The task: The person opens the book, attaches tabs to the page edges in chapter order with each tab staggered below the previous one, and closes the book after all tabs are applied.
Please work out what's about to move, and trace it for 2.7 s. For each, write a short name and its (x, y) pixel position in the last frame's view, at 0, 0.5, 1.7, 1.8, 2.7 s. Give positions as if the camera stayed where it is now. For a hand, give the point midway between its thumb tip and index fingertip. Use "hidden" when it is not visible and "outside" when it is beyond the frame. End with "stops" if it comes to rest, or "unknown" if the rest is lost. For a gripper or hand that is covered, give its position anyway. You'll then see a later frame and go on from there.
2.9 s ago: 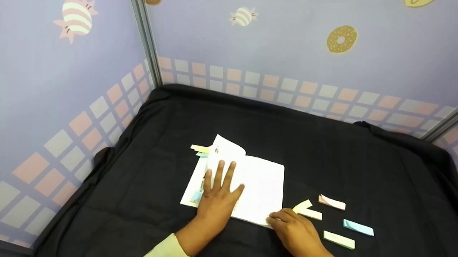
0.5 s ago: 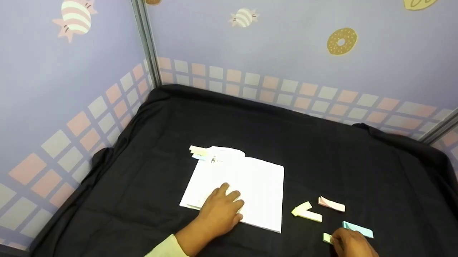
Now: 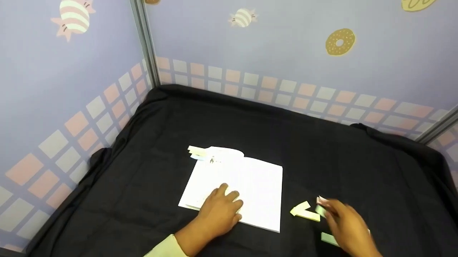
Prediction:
green sticky tab: (321, 211) (289, 189) (284, 182) (284, 182) (287, 185)
right hand: (320, 207) (287, 184) (275, 177) (275, 177) (279, 197)

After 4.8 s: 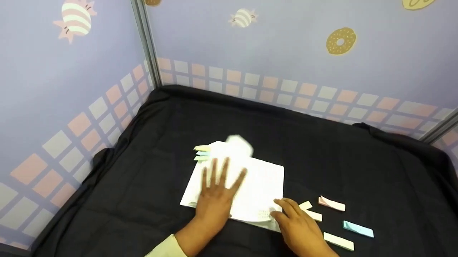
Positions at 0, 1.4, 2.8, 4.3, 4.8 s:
left hand: (235, 181) (244, 192) (243, 213) (235, 179) (240, 212)

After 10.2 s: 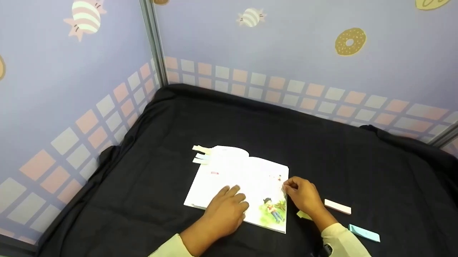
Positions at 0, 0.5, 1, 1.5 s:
right hand: (281, 183) (280, 184) (280, 184) (289, 200)

